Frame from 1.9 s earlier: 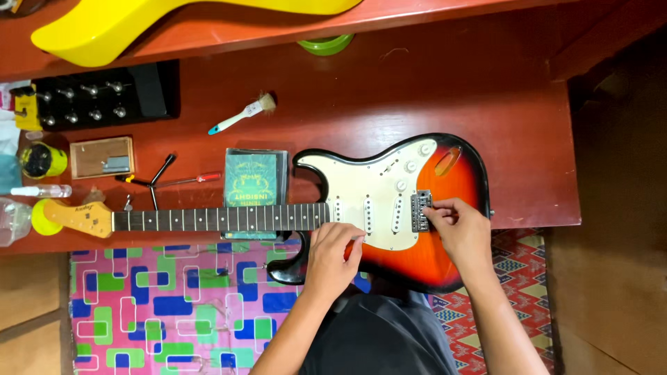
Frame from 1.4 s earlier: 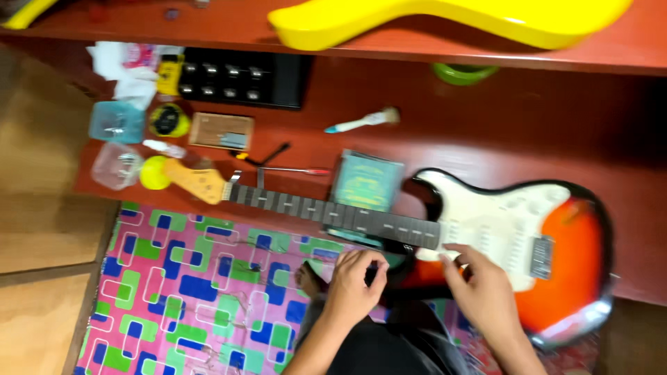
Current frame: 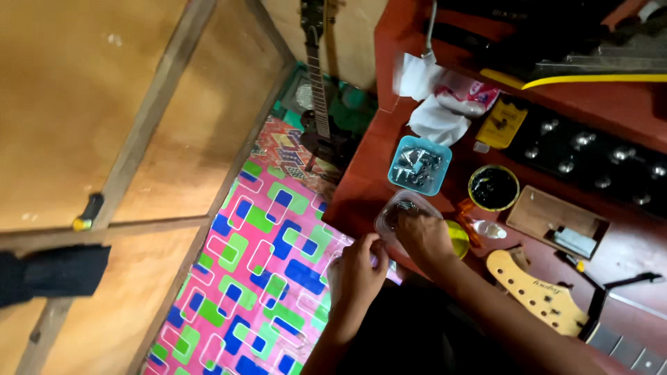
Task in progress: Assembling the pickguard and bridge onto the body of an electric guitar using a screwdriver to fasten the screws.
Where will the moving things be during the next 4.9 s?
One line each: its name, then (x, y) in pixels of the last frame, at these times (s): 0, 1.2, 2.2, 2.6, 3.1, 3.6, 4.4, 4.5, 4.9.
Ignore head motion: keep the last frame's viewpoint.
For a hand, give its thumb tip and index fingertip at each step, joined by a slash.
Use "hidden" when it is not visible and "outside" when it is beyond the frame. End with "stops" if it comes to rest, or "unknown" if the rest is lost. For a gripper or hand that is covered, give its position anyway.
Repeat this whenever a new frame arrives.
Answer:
bunch of small silver screws: hidden hidden hidden hidden hidden hidden (420, 219) (411, 225) (511, 271)
left hand: (381, 252)/(379, 242) (401, 203)/(399, 210) (411, 209)/(411, 211) (412, 206)/(414, 208) (403, 207)/(402, 209) (408, 208)/(406, 208) (414, 218)/(413, 211) (423, 232)/(423, 226) (532, 357)/(534, 347)
right hand: (413, 224)/(408, 226) (407, 222)/(408, 234) (420, 237)/(427, 237) (416, 237)/(430, 237) (422, 237)/(434, 237) (425, 238)/(436, 244) (429, 240)/(435, 236) (432, 245)/(433, 241) (533, 363)/(532, 357)

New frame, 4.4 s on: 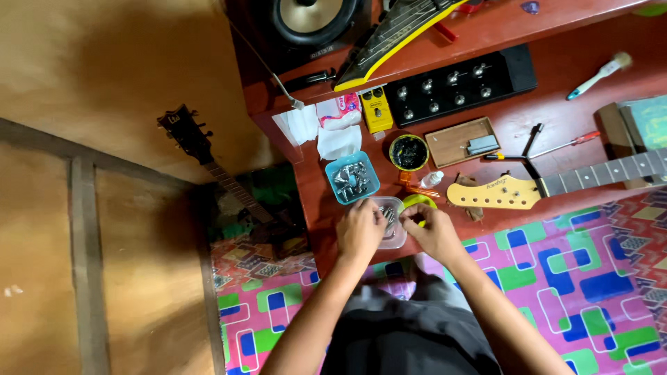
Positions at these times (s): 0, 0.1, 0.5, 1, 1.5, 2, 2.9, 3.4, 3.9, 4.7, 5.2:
red-handled screwdriver: (573, 142) (573, 142) (573, 142) (573, 142) (573, 142) (573, 142) (573, 142) (573, 142) (573, 142) (573, 142) (657, 111)
small silver screw: hidden hidden (527, 231) outside outside outside outside outside outside hidden hidden
bunch of small silver screws: (384, 214) (381, 221) (466, 196) (574, 163) outside (666, 130) outside stops
left hand: (379, 217)/(375, 213) (393, 219)/(389, 215) (528, 235)/(523, 228) outside outside (666, 129)/outside outside outside outside (587, 156)/(581, 148) (580, 151)/(573, 150)
right hand: (402, 222)/(403, 217) (407, 223)/(405, 220) (533, 238)/(529, 236) outside outside outside outside outside outside (647, 145)/(638, 140) outside/(656, 107)

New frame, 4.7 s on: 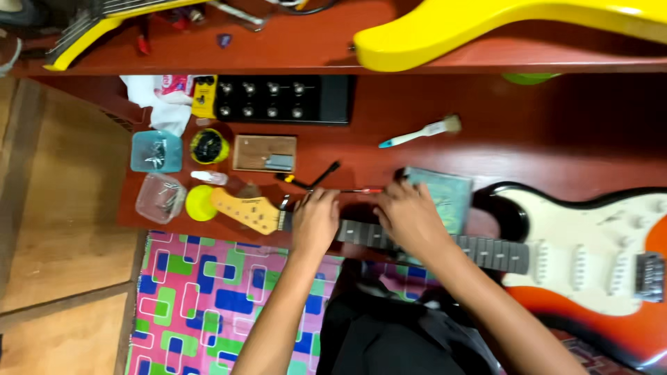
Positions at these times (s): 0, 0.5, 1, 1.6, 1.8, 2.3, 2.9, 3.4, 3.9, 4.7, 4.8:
red-handled screwdriver: (360, 191) (367, 181) outside (659, 295) (658, 297) outside outside outside outside outside outside
left hand: (334, 204)/(337, 194) (338, 196)/(335, 193) (523, 302)/(525, 301) (636, 294)/(639, 292) (635, 296)/(639, 295) (634, 295)/(637, 296) (630, 294)/(638, 296) (631, 295)/(638, 296) (631, 294)/(636, 297) outside outside
right hand: (377, 214)/(377, 205) (373, 194)/(373, 177) outside (636, 293)/(639, 285) (639, 297)/(641, 289) outside outside outside outside outside (648, 301)/(657, 268)

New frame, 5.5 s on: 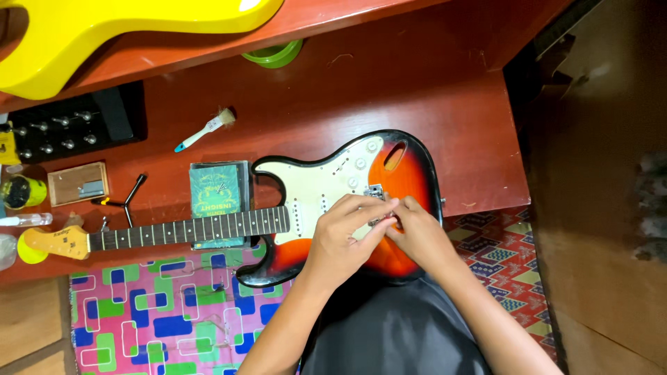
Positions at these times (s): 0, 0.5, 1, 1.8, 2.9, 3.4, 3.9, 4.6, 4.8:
red-handled screwdriver: (392, 215) (391, 212) (389, 213) (374, 219) (371, 216) hidden hidden (376, 212) (372, 211)
left hand: (391, 217)/(397, 209) (375, 221)/(382, 205) (383, 230)/(384, 211) (373, 224)/(383, 213) (380, 221)/(379, 216) (372, 218)/(377, 215) (369, 220)/(377, 221) (377, 223)/(382, 211) (373, 223)/(382, 214)
right hand: (385, 228)/(386, 211) (392, 222)/(388, 212) (383, 225)/(391, 216) (378, 226)/(387, 222) (378, 220)/(387, 211) (379, 223)/(378, 207) (376, 215)/(381, 219) (401, 216)/(401, 221) (388, 224)/(391, 218)

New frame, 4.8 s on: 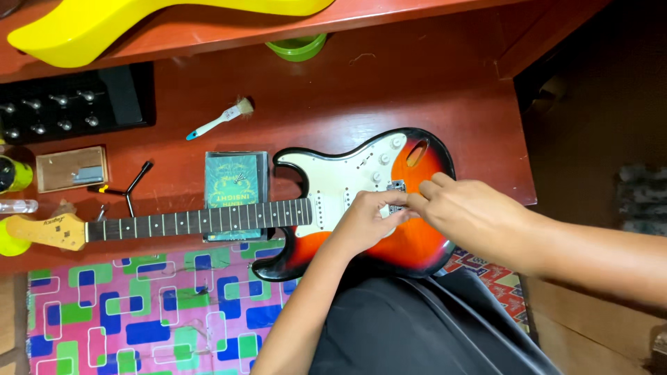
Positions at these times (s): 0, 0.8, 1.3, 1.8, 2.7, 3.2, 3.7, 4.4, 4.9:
red-handled screwdriver: (411, 205) (405, 207) (403, 212) (401, 207) (408, 204) (419, 206) (330, 191) (221, 173) (235, 187)
left hand: (412, 217)/(421, 208) (410, 212)/(416, 205) (403, 221)/(415, 219) (404, 211)/(416, 205) (411, 213)/(415, 208) (420, 216)/(422, 205) (417, 218)/(424, 210) (231, 183)/(228, 178) (237, 191)/(238, 186)
right hand: (427, 218)/(431, 212) (426, 214)/(425, 205) (418, 234)/(415, 215) (417, 222)/(421, 207) (427, 204)/(433, 208) (436, 206)/(443, 208) (442, 212)/(425, 203) (254, 187)/(253, 181) (246, 180)/(250, 186)

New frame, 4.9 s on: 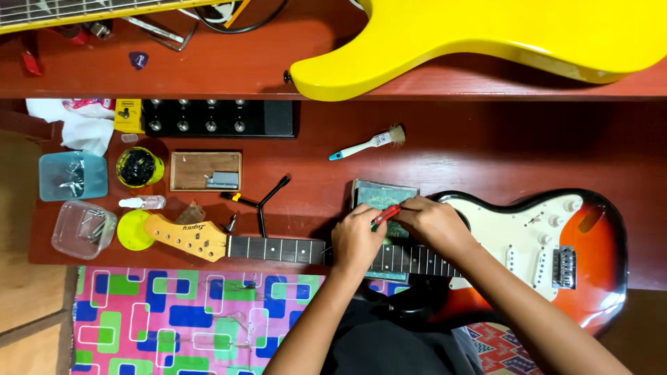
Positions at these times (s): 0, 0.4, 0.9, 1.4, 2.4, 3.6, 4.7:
red-handled screwdriver: (380, 219) (384, 219) (377, 217) (462, 246) (631, 288) (645, 281) (614, 266)
small silver screw: hidden (410, 216) (588, 258) (554, 258) hidden (561, 258) hidden
left hand: (383, 224)/(382, 218) (387, 222)/(385, 218) (385, 222)/(381, 213) (476, 251)/(470, 237) (618, 295)/(604, 274) (556, 261)/(560, 261) outside
right hand: (402, 217)/(404, 223) (415, 222)/(410, 216) (594, 262)/(597, 259) (562, 262)/(560, 259) (629, 286)/(607, 277) (652, 282)/(642, 275) (586, 279)/(585, 262)

